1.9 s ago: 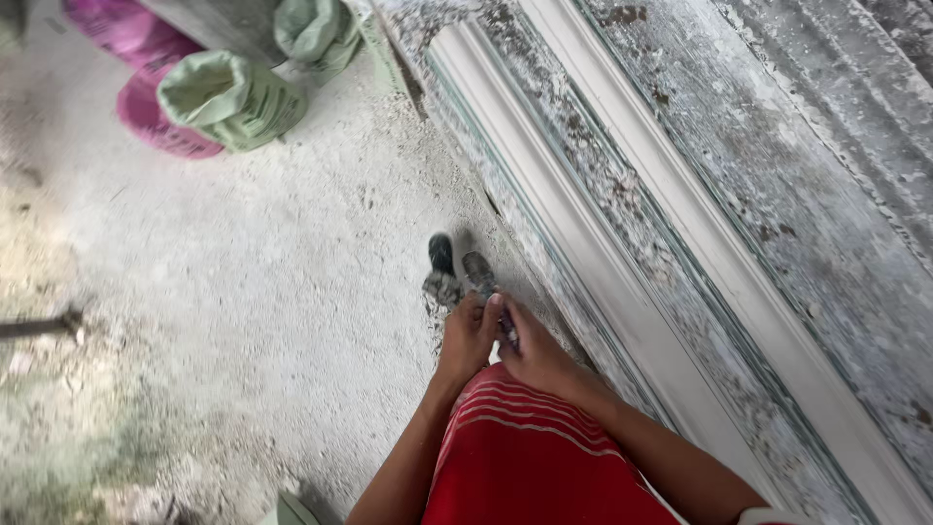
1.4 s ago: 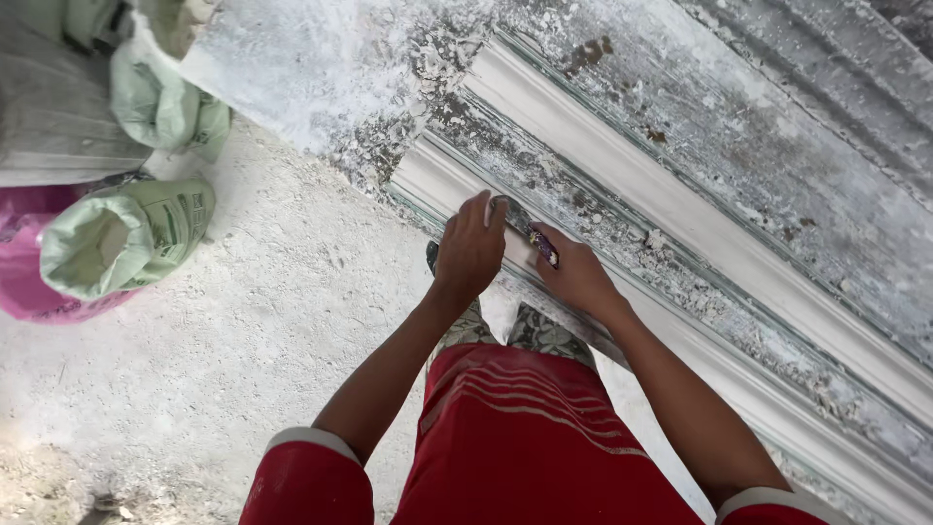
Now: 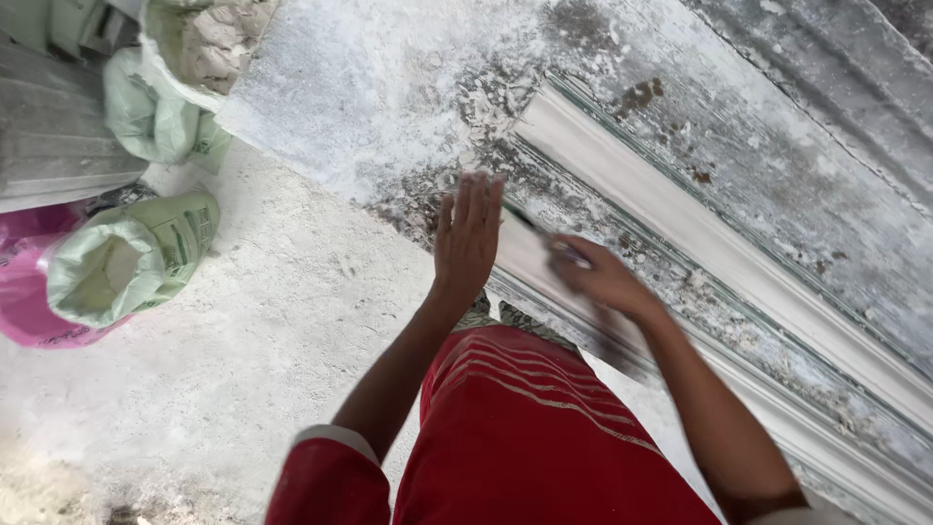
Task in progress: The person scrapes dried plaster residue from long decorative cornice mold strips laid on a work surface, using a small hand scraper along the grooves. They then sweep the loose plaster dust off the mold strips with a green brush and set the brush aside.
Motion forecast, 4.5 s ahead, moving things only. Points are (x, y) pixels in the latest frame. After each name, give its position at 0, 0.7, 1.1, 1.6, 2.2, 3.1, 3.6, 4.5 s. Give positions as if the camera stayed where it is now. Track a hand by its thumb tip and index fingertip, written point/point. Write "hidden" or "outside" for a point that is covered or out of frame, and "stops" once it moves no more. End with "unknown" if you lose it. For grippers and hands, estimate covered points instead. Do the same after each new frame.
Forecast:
small metal hand scraper: (551, 241) (629, 270) (558, 215) (446, 175) (464, 165) (535, 199) (479, 192) (642, 313)
left hand: (497, 215)/(491, 179) (492, 218)/(473, 184) (490, 209)/(469, 173) (442, 207)/(446, 182) (445, 168)/(449, 152) (517, 204)/(524, 185) (441, 179)/(482, 191) (622, 314)/(637, 307)
right hand: (556, 267)/(552, 244) (627, 277)/(614, 272) (561, 223)/(554, 224) (464, 189)/(456, 167) (625, 367)/(645, 351) (628, 313)/(689, 345) (637, 336)/(694, 364) (626, 337)/(685, 365)

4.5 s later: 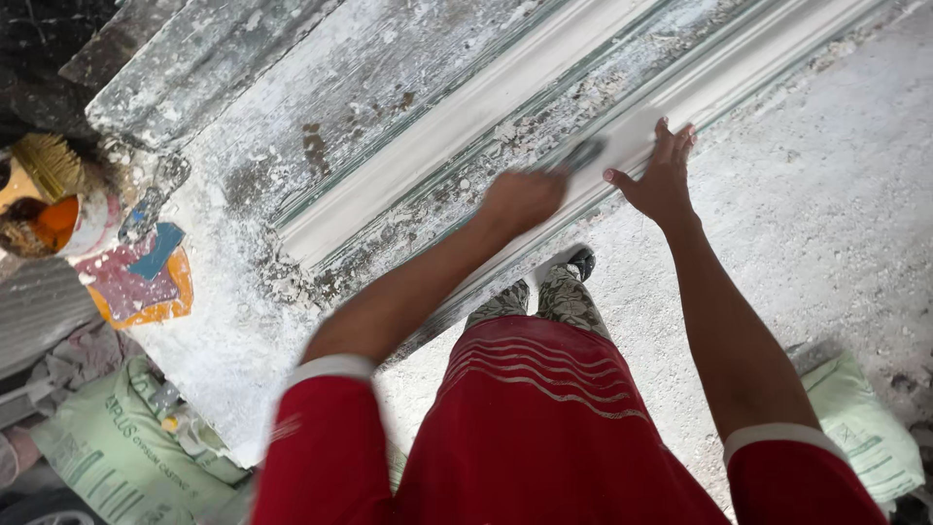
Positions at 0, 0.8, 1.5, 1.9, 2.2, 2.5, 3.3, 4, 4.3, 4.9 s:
small metal hand scraper: (566, 165) (592, 127) (540, 149) (480, 184) (512, 160) (594, 112) (538, 154) (509, 172) (574, 125) (534, 175)
left hand: (557, 186)/(558, 166) (581, 143)/(579, 132) (530, 174)/(522, 160) (472, 197)/(470, 180) (514, 171)/(496, 164) (582, 126)/(594, 110) (525, 169)/(537, 154) (505, 183)/(497, 175) (580, 131)/(560, 131) (496, 202)/(524, 174)
right hand: (601, 174)/(667, 116) (601, 176)/(667, 119) (551, 207)/(610, 151) (653, 128)/(698, 77) (645, 130)/(715, 63) (661, 118)/(733, 48) (668, 111)/(741, 40) (669, 113)/(744, 44) (666, 118)/(743, 48) (662, 123)/(735, 57)

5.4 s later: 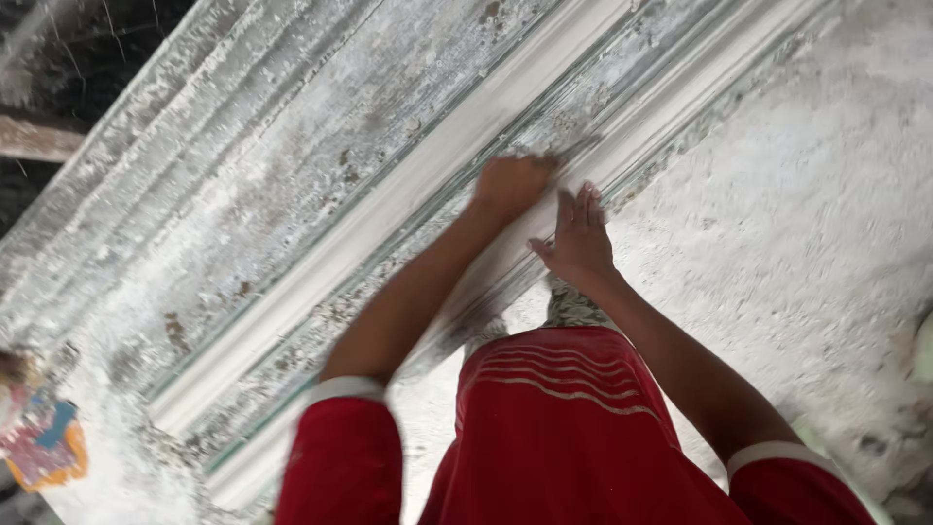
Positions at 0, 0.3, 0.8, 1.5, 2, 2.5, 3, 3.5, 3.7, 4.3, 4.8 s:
small metal hand scraper: (563, 155) (414, 290) (588, 138) (604, 118) (527, 179) (555, 170) (699, 48) (495, 226) (580, 149) (527, 178) (573, 132)
left hand: (548, 176)/(549, 164) (393, 319)/(410, 288) (570, 157)/(588, 137) (589, 137)/(580, 134) (532, 189)/(520, 189) (524, 193)/(544, 166) (666, 81)/(686, 49) (481, 255)/(486, 233) (557, 176)/(578, 149) (526, 194)/(516, 186) (565, 149)/(557, 147)
right hand: (528, 240)/(566, 183) (618, 144)/(651, 98) (622, 145)/(683, 83) (635, 142)/(701, 70) (629, 146)/(698, 73) (621, 152)/(686, 81) (596, 206)/(633, 146) (696, 101)/(761, 33) (702, 96)/(766, 26) (712, 72)/outside (723, 62)/outside

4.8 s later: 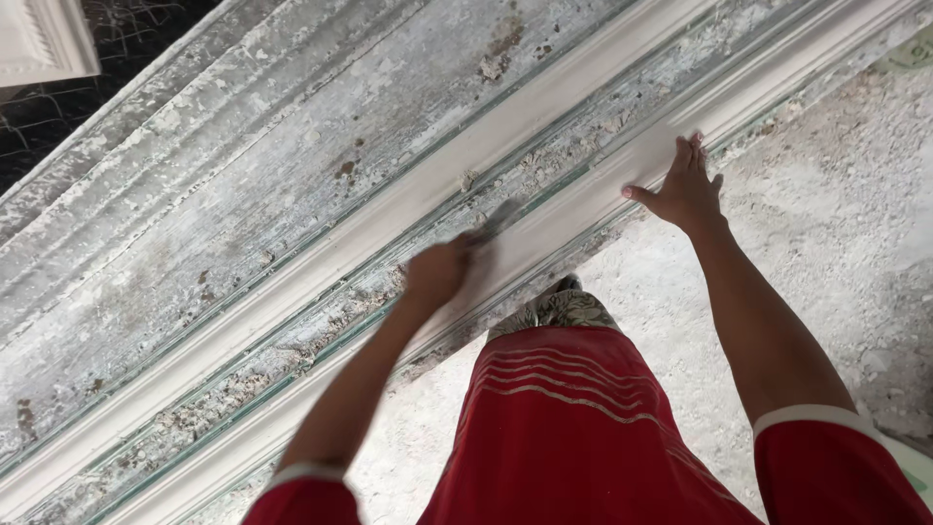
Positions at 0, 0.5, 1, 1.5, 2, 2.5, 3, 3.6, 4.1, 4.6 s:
small metal hand scraper: (483, 233) (548, 183) (485, 229) (576, 157) (542, 220) (496, 250) (649, 136) (584, 179) (529, 206) (630, 149)
left hand: (471, 250)/(469, 244) (546, 192)/(535, 208) (481, 243)/(471, 234) (563, 174)/(560, 169) (532, 243)/(547, 217) (467, 273)/(492, 249) (630, 153)/(647, 129) (571, 205)/(569, 187) (524, 221)/(513, 207) (618, 172)/(614, 156)
right hand: (618, 191)/(682, 130) (616, 191)/(682, 133) (601, 206)/(662, 156) (643, 193)/(657, 170) (660, 174)/(724, 123) (675, 164)/(740, 109) (695, 144)/(765, 85) (692, 154)/(759, 104) (732, 145)/(759, 110) (745, 116)/(811, 61)

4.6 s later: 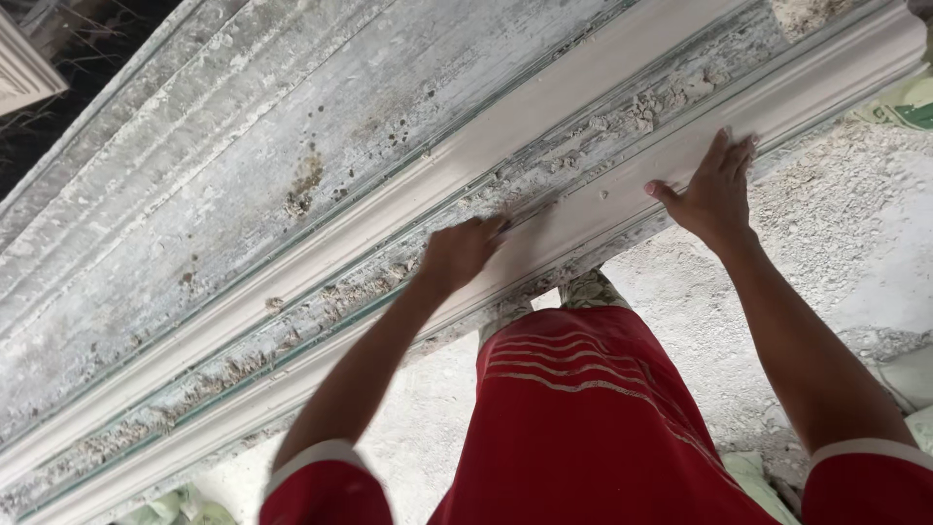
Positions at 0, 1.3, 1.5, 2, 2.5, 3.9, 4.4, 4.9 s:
small metal hand scraper: (518, 217) (645, 163) (568, 196) (649, 149) (445, 254) (672, 112) (593, 163) (568, 187)
left hand: (500, 243)/(503, 222) (617, 187)/(624, 168) (542, 218)/(563, 195) (620, 173)/(627, 155) (433, 277)/(437, 256) (660, 137)/(656, 114) (579, 190)/(589, 154) (542, 212)/(562, 189)
right hand: (647, 187)/(731, 129) (672, 170)/(774, 111) (670, 169)/(769, 107) (635, 194)/(718, 138) (733, 133)/(805, 66) (748, 122)/(826, 48) (718, 139)/(798, 66) (836, 100)/(835, 95)

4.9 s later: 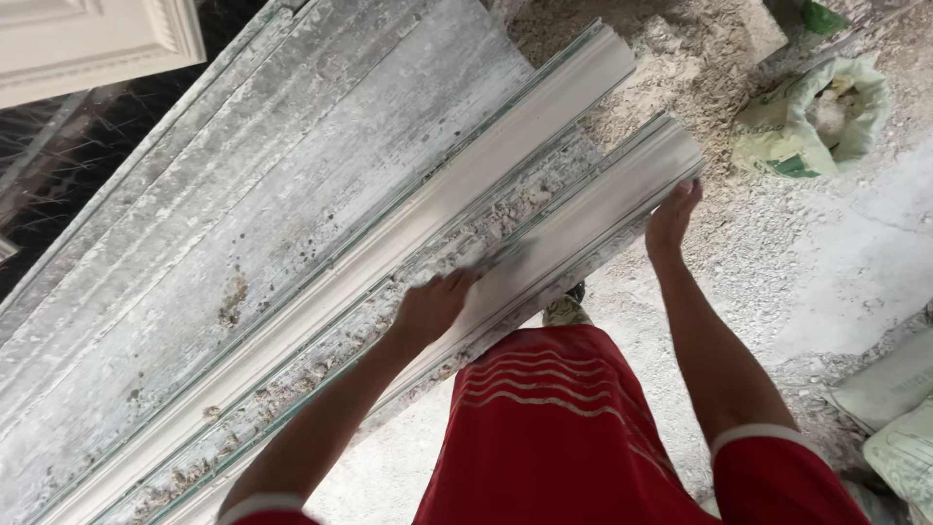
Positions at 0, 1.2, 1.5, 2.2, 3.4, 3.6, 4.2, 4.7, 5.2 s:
small metal hand scraper: (481, 267) (640, 156) (564, 214) (604, 167) (661, 133) (622, 47) (455, 113) (445, 99) (433, 212)
left hand: (462, 291)/(475, 269) (622, 171)/(623, 157) (544, 233)/(557, 215) (598, 182)/(582, 187) (636, 153)/(640, 139) (607, 60)/(620, 65) (447, 114)/(446, 82) (422, 110)/(454, 108) (475, 13)/(480, 8)
right hand: (689, 173)/(696, 164) (681, 180)/(662, 192) (678, 186)/(658, 197) (663, 199)/(646, 206) (665, 194)/(655, 199) (663, 200)/(647, 208) (666, 232)/(656, 237) (667, 228)/(659, 230) (666, 192)/(654, 203)

